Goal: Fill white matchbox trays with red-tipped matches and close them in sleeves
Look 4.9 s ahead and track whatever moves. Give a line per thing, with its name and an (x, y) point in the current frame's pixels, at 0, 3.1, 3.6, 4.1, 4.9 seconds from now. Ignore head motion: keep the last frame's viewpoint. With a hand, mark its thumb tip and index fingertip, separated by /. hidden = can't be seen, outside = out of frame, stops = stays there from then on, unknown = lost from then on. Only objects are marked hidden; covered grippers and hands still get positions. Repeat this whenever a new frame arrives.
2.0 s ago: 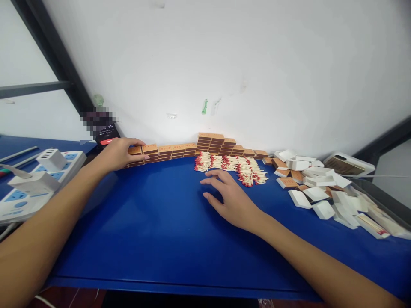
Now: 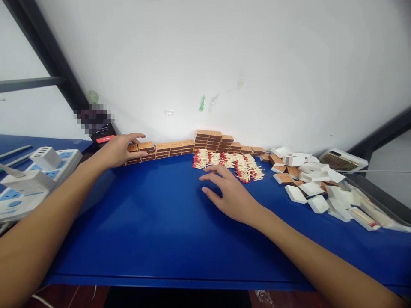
left hand: (149, 153)/(145, 138) (130, 160)/(116, 149) (129, 159)/(117, 154) (133, 160)/(123, 136) (176, 178)/(175, 180)
right hand: (206, 188)/(198, 182) (206, 191)/(199, 185) (206, 191)/(199, 185) (207, 190)/(199, 185) (272, 151)/(270, 153)

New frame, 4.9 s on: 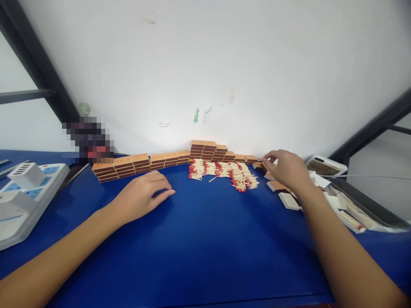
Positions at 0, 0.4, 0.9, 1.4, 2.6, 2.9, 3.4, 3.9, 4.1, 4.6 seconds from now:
white matchbox tray: hidden hidden hidden (190, 201) (195, 220) (194, 216) (187, 201) (194, 212) (194, 209) (193, 203)
white matchbox tray: hidden hidden hidden (195, 191) (194, 183) (159, 179) stops
red-tipped match: (213, 179) (213, 179) (213, 179) hidden hidden hidden (215, 179) (213, 181) (211, 181) (194, 203)
left hand: (173, 192)/(172, 194) (177, 197)/(176, 197) (176, 196)/(175, 196) (184, 213)/(182, 194) (189, 227)/(189, 216) (190, 224)/(190, 212) (185, 208)/(182, 200) (191, 219)/(192, 208) (192, 217)/(191, 207) (192, 212)/(190, 202)
right hand: (265, 160)/(263, 162) (281, 162)/(282, 165) (273, 160)/(273, 164) (202, 203)/(199, 207) (205, 180)/(204, 190) (209, 185)/(206, 188) (223, 177)/(220, 179) (212, 181)/(212, 185) (211, 181)/(207, 182) (196, 196)/(196, 198)

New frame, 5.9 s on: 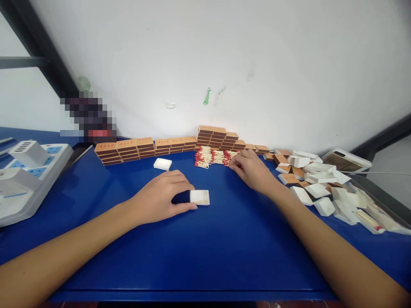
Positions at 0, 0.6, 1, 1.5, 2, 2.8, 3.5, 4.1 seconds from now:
few red-tipped matches: hidden (230, 167) (209, 181) (199, 196) (199, 199) (198, 200) hidden hidden
right hand: (232, 164)/(232, 168) (232, 165)/(233, 169) (211, 177)/(213, 182) (198, 192)/(199, 197) (204, 195)/(206, 201) (204, 198)/(207, 203) (219, 175)/(220, 180) (232, 165)/(234, 169)

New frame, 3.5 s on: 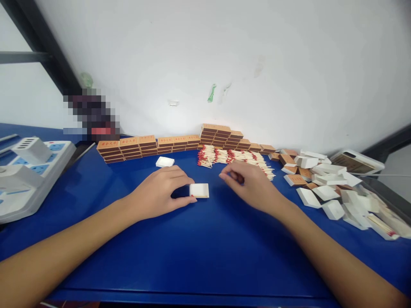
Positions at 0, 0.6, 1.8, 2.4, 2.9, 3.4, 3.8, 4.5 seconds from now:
few red-tipped matches: hidden hidden (230, 168) (230, 169) (230, 169) (207, 187) (201, 196) hidden
right hand: (223, 175)/(223, 180) (236, 164)/(237, 169) (232, 166)/(232, 170) (233, 168)/(234, 172) (232, 167)/(233, 172) (210, 185)/(211, 189) (205, 190)/(206, 196) (218, 178)/(217, 181)

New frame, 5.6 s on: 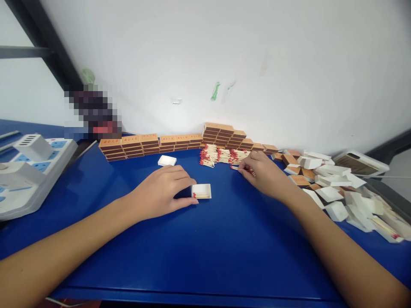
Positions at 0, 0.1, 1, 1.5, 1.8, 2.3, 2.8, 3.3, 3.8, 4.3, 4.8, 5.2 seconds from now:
few red-tipped matches: (236, 168) (236, 168) (229, 170) (202, 192) (203, 193) hidden hidden hidden hidden hidden hidden hidden
few red-tipped matches: hidden hidden hidden hidden hidden (236, 166) (234, 167) (203, 190) hidden hidden hidden hidden
right hand: (241, 168)/(242, 173) (240, 168)/(241, 171) (234, 168)/(234, 172) (209, 188)/(209, 193) (210, 187)/(210, 190) (239, 165)/(237, 166) (237, 165)/(238, 169) (207, 186)/(208, 190) (210, 180)/(208, 184) (236, 160)/(237, 162) (240, 160)/(243, 161) (241, 160)/(242, 163)

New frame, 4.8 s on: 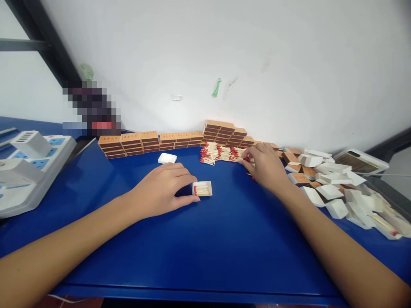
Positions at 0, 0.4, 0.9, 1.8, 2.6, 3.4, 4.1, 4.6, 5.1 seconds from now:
red-tipped match: hidden hidden hidden (239, 160) (222, 173) (224, 174) (226, 174) stops
right hand: (241, 159)/(243, 160) (241, 159)/(242, 161) (242, 157)/(240, 160) (239, 158)/(238, 161) (222, 172)/(220, 175) (224, 174)/(222, 178) (225, 175)/(228, 179) (228, 171)/(228, 176) (229, 171)/(230, 176)

